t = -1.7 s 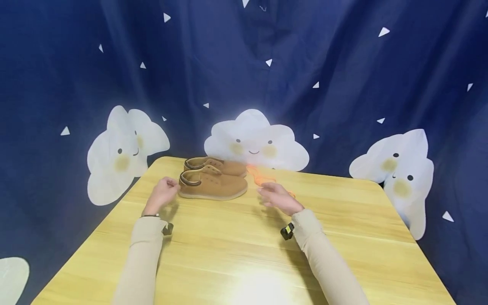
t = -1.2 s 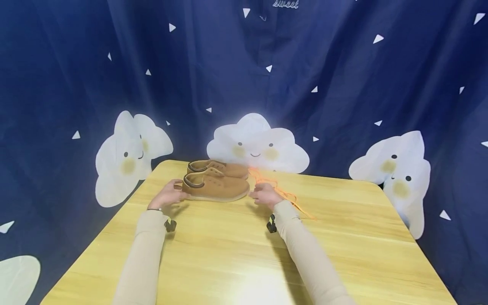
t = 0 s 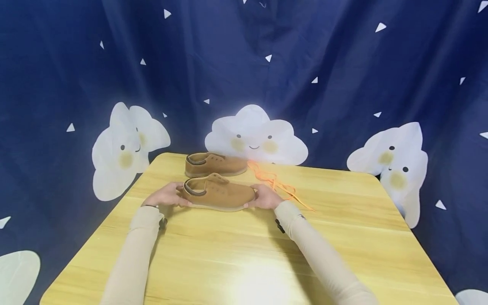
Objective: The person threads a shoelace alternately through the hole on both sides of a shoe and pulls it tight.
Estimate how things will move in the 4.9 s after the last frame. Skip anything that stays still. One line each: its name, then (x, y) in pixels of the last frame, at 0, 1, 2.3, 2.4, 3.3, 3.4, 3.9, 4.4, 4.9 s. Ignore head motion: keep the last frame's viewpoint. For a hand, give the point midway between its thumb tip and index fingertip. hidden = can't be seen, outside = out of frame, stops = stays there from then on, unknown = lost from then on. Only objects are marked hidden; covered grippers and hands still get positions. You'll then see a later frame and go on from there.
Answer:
brown leather shoe: (218, 195) (259, 222) stops
orange shoelace: (280, 186) (280, 186) (281, 189) (279, 189) (282, 187) (284, 184) (286, 170) (281, 152) (271, 175)
left hand: (190, 200) (229, 221) (229, 223) (230, 223) (230, 222) (230, 222) (231, 221) (225, 213) (257, 173)
right hand: (243, 199) (288, 228) (279, 183) (279, 183) (280, 179) (282, 174) (288, 149) (288, 122) (280, 153)

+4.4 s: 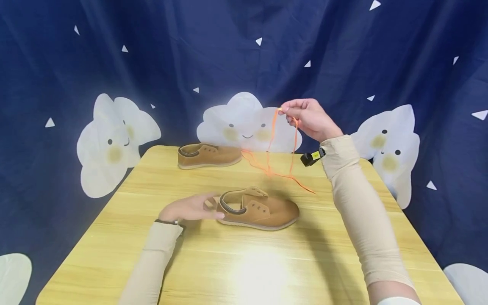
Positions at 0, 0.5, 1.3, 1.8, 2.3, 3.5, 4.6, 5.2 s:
orange shoelace: (276, 140) (267, 165) (273, 192) (276, 195) (273, 210) (284, 223) (281, 232) (278, 235)
left hand: (221, 204) (252, 162) (255, 191) (242, 189) (256, 197) (251, 197) (261, 207) (261, 196)
right hand: (281, 109) (274, 140) (284, 182) (296, 193) (272, 197) (284, 206) (265, 213) (267, 222)

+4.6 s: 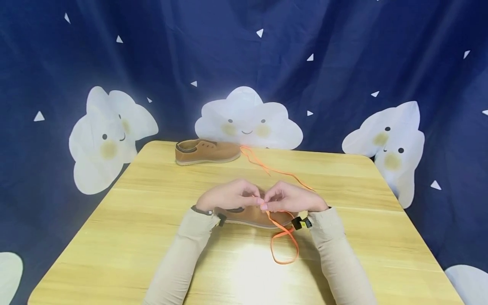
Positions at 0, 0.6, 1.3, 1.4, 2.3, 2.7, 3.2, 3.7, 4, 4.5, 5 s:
orange shoelace: (280, 232) (277, 235) (275, 235) (275, 235) (275, 233) (275, 231) (272, 227) (271, 227) (271, 226) (274, 228) (274, 230)
left hand: (260, 205) (260, 194) (263, 204) (263, 205) (258, 205) (266, 197) (272, 179) (270, 179) (266, 179) (260, 191) (259, 190)
right hand: (264, 212) (266, 221) (261, 221) (261, 221) (267, 213) (266, 214) (267, 214) (266, 189) (269, 186) (267, 196) (263, 195)

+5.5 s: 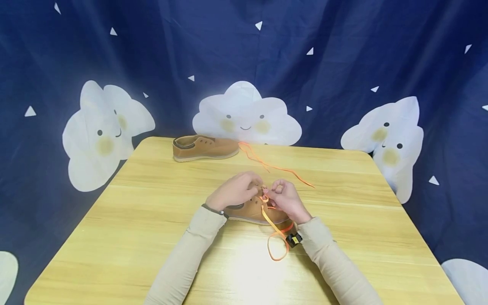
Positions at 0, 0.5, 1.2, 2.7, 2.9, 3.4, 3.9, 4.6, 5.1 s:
orange shoelace: (274, 226) (274, 228) (273, 226) (267, 218) (267, 217) (265, 208) (266, 205) (268, 208) (267, 209)
left hand: (258, 187) (261, 189) (264, 178) (257, 199) (257, 199) (257, 199) (257, 199) (254, 189) (253, 203)
right hand: (267, 191) (267, 192) (265, 191) (266, 168) (269, 164) (280, 156) (283, 161) (284, 175) (270, 192)

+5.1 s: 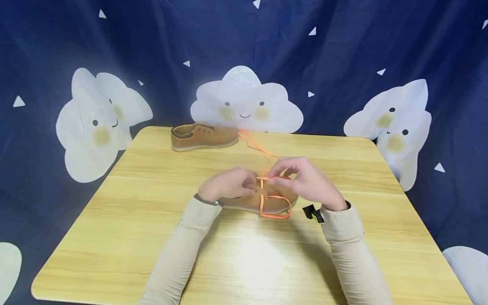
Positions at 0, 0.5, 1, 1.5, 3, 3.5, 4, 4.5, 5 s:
orange shoelace: (266, 199) (264, 203) (264, 207) (265, 211) (268, 198) (267, 196) (264, 192) stops
left hand: (253, 193) (252, 193) (252, 192) (252, 193) (255, 187) (258, 170) (258, 156) (246, 144) (218, 156)
right hand: (268, 182) (267, 194) (269, 197) (267, 197) (283, 201) stops

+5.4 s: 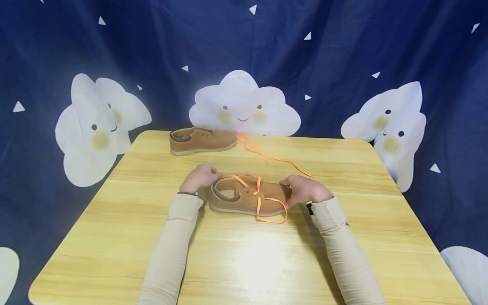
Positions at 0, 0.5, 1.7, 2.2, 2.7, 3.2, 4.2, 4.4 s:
orange shoelace: (259, 196) (262, 200) (262, 200) (262, 200) (263, 199) (262, 200) (276, 216) (279, 218)
left hand: (217, 178) (247, 183) (241, 187) (240, 182) (238, 182) (243, 175) (257, 213) (257, 207)
right hand: (279, 195) (259, 183) (277, 197) (277, 197) (278, 200) (275, 198) (305, 199) (297, 195)

